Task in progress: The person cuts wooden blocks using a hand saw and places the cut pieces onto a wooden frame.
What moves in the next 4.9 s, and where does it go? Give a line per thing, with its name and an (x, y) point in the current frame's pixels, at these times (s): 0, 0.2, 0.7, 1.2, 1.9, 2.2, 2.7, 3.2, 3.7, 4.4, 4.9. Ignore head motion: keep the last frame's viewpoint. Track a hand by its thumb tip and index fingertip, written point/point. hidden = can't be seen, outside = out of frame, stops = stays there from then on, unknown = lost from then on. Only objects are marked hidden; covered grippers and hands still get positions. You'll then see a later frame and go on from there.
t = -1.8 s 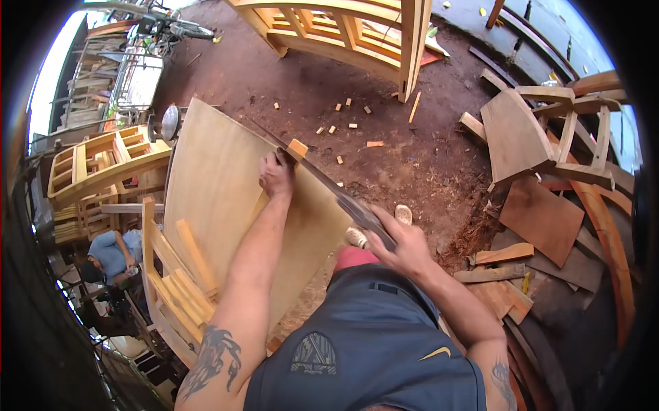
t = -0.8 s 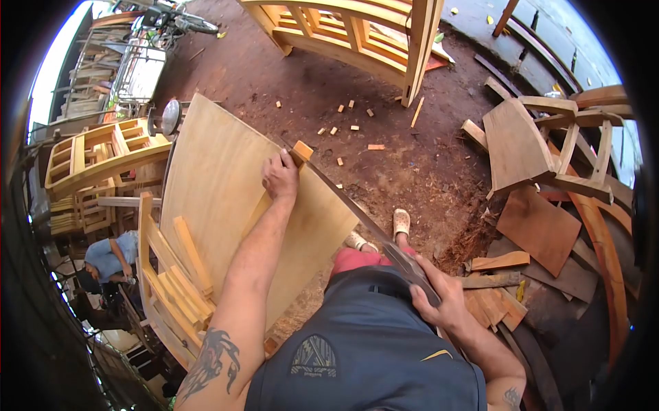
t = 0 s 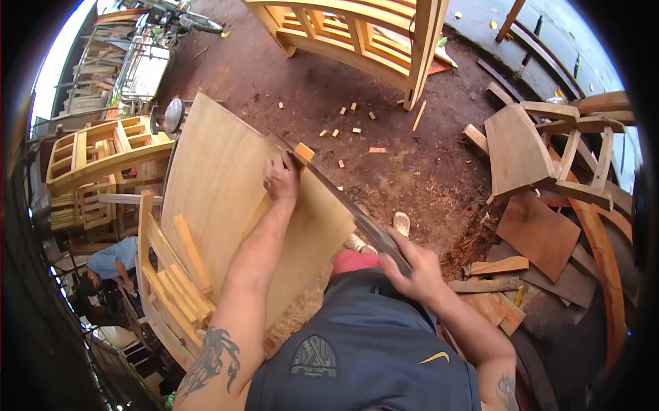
hand saw: (345, 202) (290, 151) (368, 230) (341, 198) (327, 187) (373, 231) (384, 185) (410, 193) (430, 200) (423, 223) (408, 242)
long wooden block: (268, 200) (268, 198) (266, 203) (268, 199) (268, 198) (267, 201) (268, 201) (276, 198) (194, 259) (178, 293) (172, 291)
left hand: (286, 153)/(283, 162) (285, 153)/(284, 161) (286, 153)/(284, 162) (287, 152)/(284, 162) (285, 152)/(283, 162) (286, 153)/(284, 162) (288, 153)/(284, 161) (276, 217)/(257, 208) (203, 274)/(191, 278) (184, 294)/(170, 306) (180, 291)/(166, 300)
right hand: (384, 261)/(391, 229) (314, 187)/(326, 167) (411, 298)/(421, 264) (377, 252)/(387, 222) (363, 240)/(371, 213) (417, 297)/(425, 263) (410, 212)/(417, 203) (461, 257)/(470, 264) (440, 212)/(444, 214) (432, 235)/(436, 230) (417, 248)/(429, 254)

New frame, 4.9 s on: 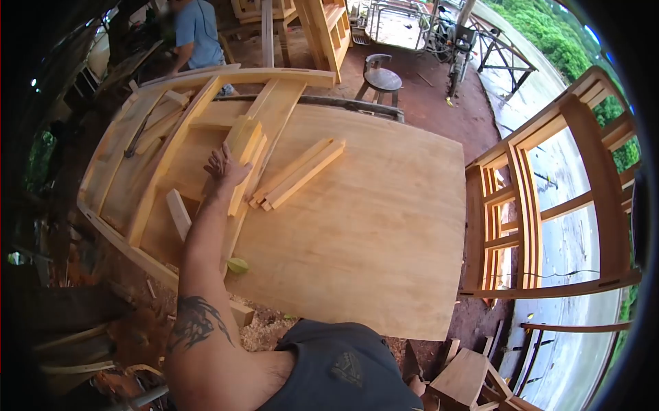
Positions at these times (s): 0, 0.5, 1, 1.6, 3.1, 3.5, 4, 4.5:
hand saw: (412, 366) (406, 364) (398, 373) (465, 352) (464, 360) (465, 356) (466, 353) (462, 360)
long wooden block: (305, 176) (311, 173) (338, 177) (409, 246) (441, 277) (442, 277) (444, 279) (431, 272)
left hand: (247, 165)/(222, 143) (319, 196)/(304, 174) (332, 195)/(325, 171) (398, 258)/(408, 238) (445, 289)/(455, 271) (450, 290)/(457, 272) (458, 287)/(458, 274) (461, 273)/(452, 268)
right hand: (415, 374)/(412, 382) (408, 371)/(404, 377) (400, 381)/(404, 386) (453, 366)/(465, 360) (450, 382)/(462, 373) (447, 383)/(461, 373) (449, 383)/(461, 374) (444, 396)/(457, 386)

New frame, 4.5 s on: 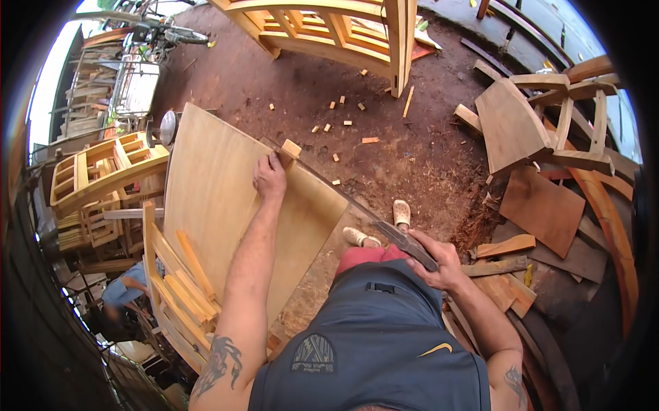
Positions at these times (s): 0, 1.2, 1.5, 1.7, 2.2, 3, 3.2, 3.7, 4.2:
hand saw: (362, 211) (345, 200) (283, 153) (325, 185) (277, 150) (278, 151) (304, 173) (285, 158) (345, 207)
right hand: (410, 261)/(412, 232) (388, 254)/(393, 222) (317, 195)/(322, 170) (366, 238)/(370, 207) (313, 192)/(318, 168) (312, 193)/(319, 166) (339, 222)/(345, 190) (318, 197)/(324, 170) (387, 268)/(394, 233)

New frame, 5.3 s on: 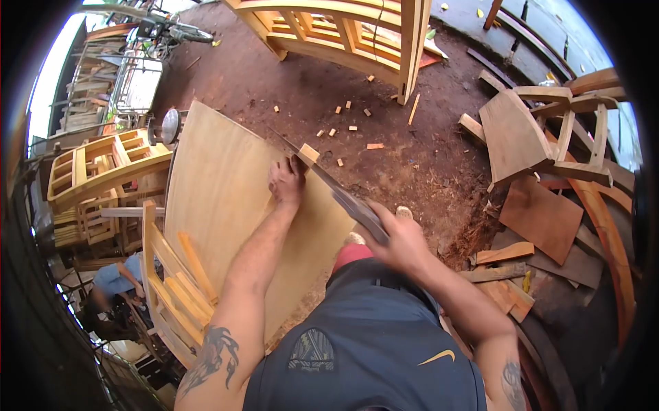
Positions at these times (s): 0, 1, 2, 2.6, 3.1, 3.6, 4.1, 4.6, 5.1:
hand saw: (332, 185) (301, 159) (327, 182) (332, 172) (468, 259) (453, 261) (411, 216) (389, 235) (383, 195)
long wooden block: (277, 196) (277, 196) (278, 196) (276, 200) (281, 178) (250, 173) (274, 184) (273, 187) (272, 191)
left hand: (294, 159)/(291, 165) (292, 156)/(289, 163) (294, 154)/(289, 162) (295, 156)/(289, 163) (308, 168)/(286, 158) (238, 226)/(218, 211) (265, 215)/(249, 199) (273, 211)/(255, 194) (297, 174)/(278, 158)
right hand: (364, 234)/(370, 203) (330, 198)/(338, 176) (355, 230)/(362, 203) (350, 193)/(360, 183) (465, 263)/(470, 265) (458, 264)/(458, 270) (418, 242)/(425, 219) (409, 268)/(413, 239) (419, 253)/(425, 226)

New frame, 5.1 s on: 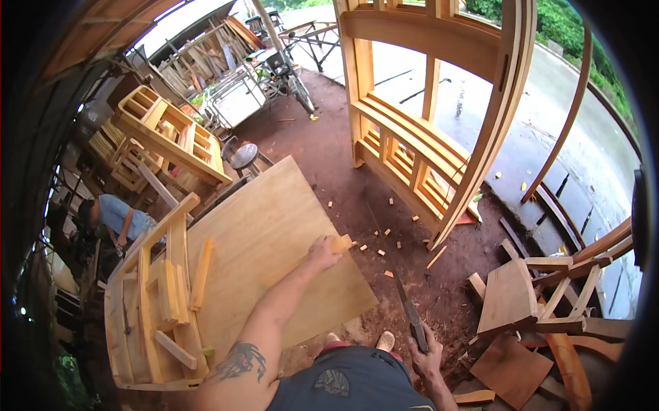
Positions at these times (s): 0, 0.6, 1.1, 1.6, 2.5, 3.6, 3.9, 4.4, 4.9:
hand saw: (403, 292) (397, 304) (382, 292) (386, 291) (372, 265) (382, 284) (359, 242) (371, 268) (387, 298)
left hand: (342, 256)/(334, 238) (336, 234)/(331, 241) stops
right hand: (410, 340)/(422, 323) (400, 334)/(413, 311) (395, 334)/(406, 311) (400, 333)/(411, 309) (381, 308)/(392, 285) (392, 333)/(404, 309) (366, 283)/(377, 264) (378, 313)/(391, 291) (397, 349)/(412, 325)

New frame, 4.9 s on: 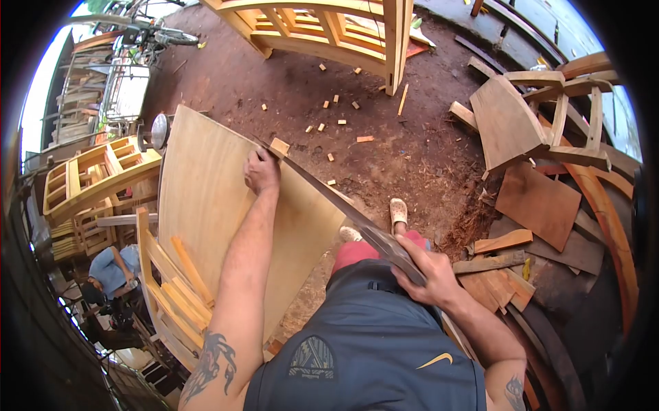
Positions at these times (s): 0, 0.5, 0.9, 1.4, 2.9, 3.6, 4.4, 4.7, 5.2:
hand saw: (348, 211) (267, 152) (342, 208) (314, 185) (294, 171) (279, 160) (287, 164) (350, 211) (295, 172)
right hand: (395, 270)/(399, 235) (310, 198)/(312, 167) (392, 269)/(395, 232) (357, 235)/(359, 200) (339, 221)/(343, 189) (321, 205)/(324, 176) (329, 213)/(336, 185) (402, 279)/(410, 242) (339, 226)/(347, 196)

